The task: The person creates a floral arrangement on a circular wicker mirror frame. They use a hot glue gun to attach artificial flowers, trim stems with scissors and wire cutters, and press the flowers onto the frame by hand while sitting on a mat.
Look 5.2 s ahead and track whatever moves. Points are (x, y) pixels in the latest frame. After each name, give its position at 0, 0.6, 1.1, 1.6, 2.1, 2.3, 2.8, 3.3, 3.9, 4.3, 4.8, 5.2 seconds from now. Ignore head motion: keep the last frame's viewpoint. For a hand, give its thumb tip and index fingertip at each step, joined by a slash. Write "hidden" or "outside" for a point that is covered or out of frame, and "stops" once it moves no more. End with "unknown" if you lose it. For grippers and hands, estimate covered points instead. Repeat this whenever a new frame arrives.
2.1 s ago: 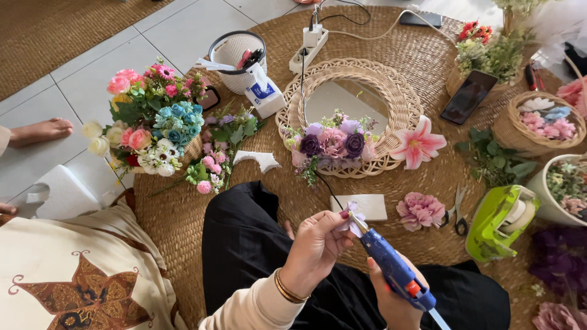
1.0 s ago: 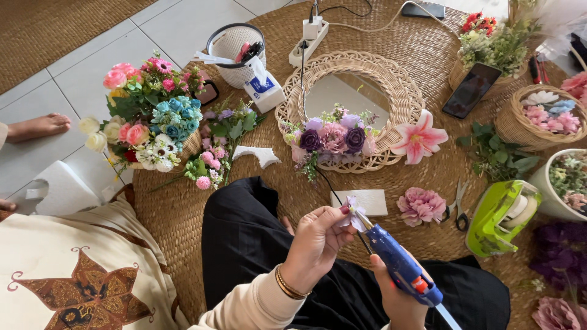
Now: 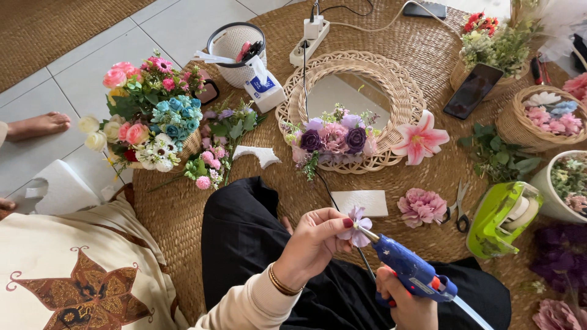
small lavender artificial flower: (357, 226) (357, 228) (357, 228) (358, 229) (356, 226) (357, 228) (354, 223) (356, 224) (360, 229) (354, 219) (340, 202) (344, 205)
right hand: (380, 269)/(386, 291) (384, 269)/(387, 291) (383, 268)/(383, 280) (383, 283)/(378, 279) (382, 267)/(382, 275) (380, 269)/(380, 279) (383, 266)/(381, 279) (382, 267)/(381, 274) (381, 266)/(381, 276) (386, 282)/(378, 270) (381, 259)/(387, 265) (383, 257)/(389, 262)

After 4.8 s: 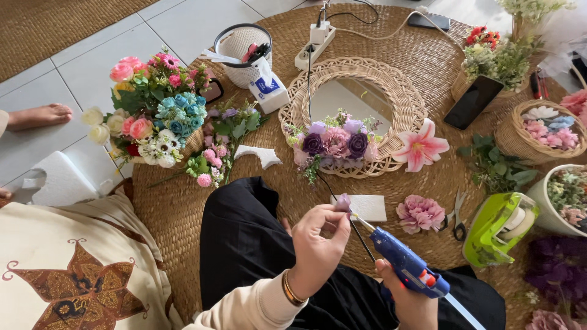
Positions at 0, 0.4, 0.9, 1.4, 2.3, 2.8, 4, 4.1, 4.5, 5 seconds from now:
blue hot glue gun: (405, 262) (406, 260) (402, 262) (399, 262) (411, 246) (316, 176) (273, 150) (271, 148) (262, 150) (258, 156)
small lavender artificial flower: (344, 204) (348, 206) (345, 204) (341, 202) (349, 233) (246, 224) (211, 217) (209, 216) (206, 219) (223, 212)
left hand: (346, 215)/(346, 220) (351, 218)/(350, 222) (348, 216)/(347, 220) (345, 215)/(344, 218) (343, 228)/(340, 234) (239, 225)/(239, 229) (204, 218)/(205, 219) (202, 217)/(203, 221) (196, 222)/(197, 223) (215, 214)/(216, 217)
right hand: (381, 262)/(386, 268) (382, 260)/(388, 266) (378, 263)/(389, 276) (375, 264)/(384, 274) (387, 255)/(381, 261) (301, 194)/(306, 181) (278, 169)/(283, 150) (275, 166)/(282, 148) (270, 165)/(271, 155) (266, 177)/(266, 158)

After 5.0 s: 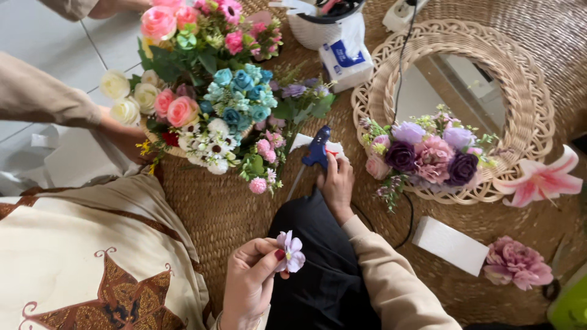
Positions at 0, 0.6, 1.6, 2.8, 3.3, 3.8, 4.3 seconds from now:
small lavender artificial flower: (291, 251) (410, 214) (532, 247) (505, 235) (459, 223) (494, 214) (460, 214)
left hand: (279, 253)/(282, 257) (412, 223)/(412, 224) (546, 270)/(536, 265) (485, 230)/(482, 227) (446, 223)/(443, 221) (478, 190)/(479, 190) (448, 183)/(463, 186)
right hand: (322, 174)/(328, 153) (466, 241)/(469, 232) (513, 247)/(516, 243) (533, 245)/(542, 243) (466, 228)/(469, 228) (489, 217)/(504, 210) (458, 216)/(464, 207)

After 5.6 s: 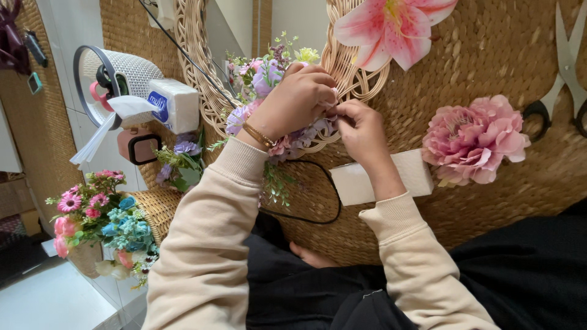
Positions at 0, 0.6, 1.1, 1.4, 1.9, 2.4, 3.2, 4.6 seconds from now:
small lavender artificial flower: (333, 116) (332, 116) (331, 119) (327, 120) (327, 121) (326, 122) (324, 121) (317, 126)
left hand: (327, 110)/(331, 105) (328, 109)/(332, 107) (323, 109)/(326, 102) (317, 123)/(314, 120) (310, 123)/(308, 116) (311, 117)/(308, 110) (313, 115)/(305, 116) (306, 131)/(303, 132)
right hand: (339, 118)/(327, 112) (339, 116)/(329, 109) (332, 118)/(326, 111) (332, 118)/(325, 114) (334, 119)/(329, 113) (333, 120)/(327, 113) (331, 119)/(325, 112) (326, 122)/(326, 113)

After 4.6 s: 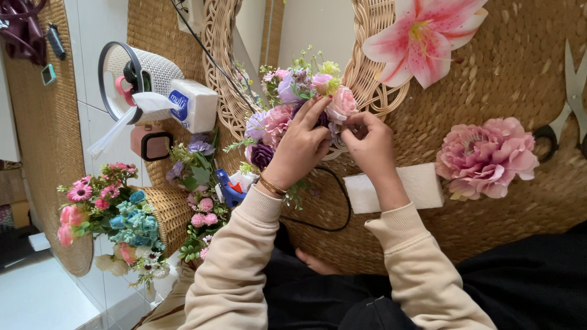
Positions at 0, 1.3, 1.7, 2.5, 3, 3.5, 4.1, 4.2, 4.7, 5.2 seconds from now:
small lavender artificial flower: (337, 134) (338, 134) (336, 135) (336, 136) (334, 138) (331, 138) (335, 138) (334, 138) (333, 142) (332, 145)
left hand: (327, 136)/(324, 137) (326, 139)/(325, 138) (328, 138)/(326, 136) (327, 137)/(325, 133) (310, 139)/(322, 124) (314, 138)/(322, 130) stops

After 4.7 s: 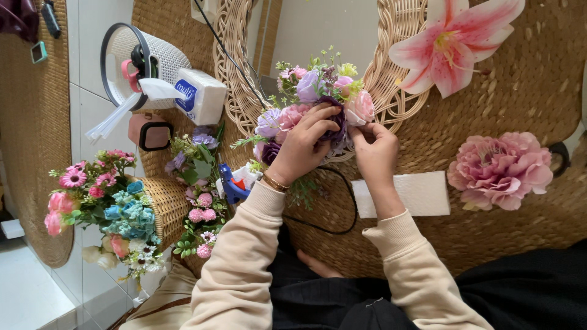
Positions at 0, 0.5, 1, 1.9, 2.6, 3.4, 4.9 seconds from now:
left hand: (328, 137)/(338, 129) (329, 136)/(338, 129) (330, 139)/(339, 129) (342, 134)/(340, 136) (341, 134)/(335, 130) (341, 136)/(337, 133) (333, 151)/(335, 137)
right hand: (349, 126)/(353, 127) (351, 126)/(354, 130) (353, 127)/(355, 130) (352, 135)/(347, 127) (352, 131)/(349, 128) (358, 152)/(354, 147) (353, 145)/(347, 139)

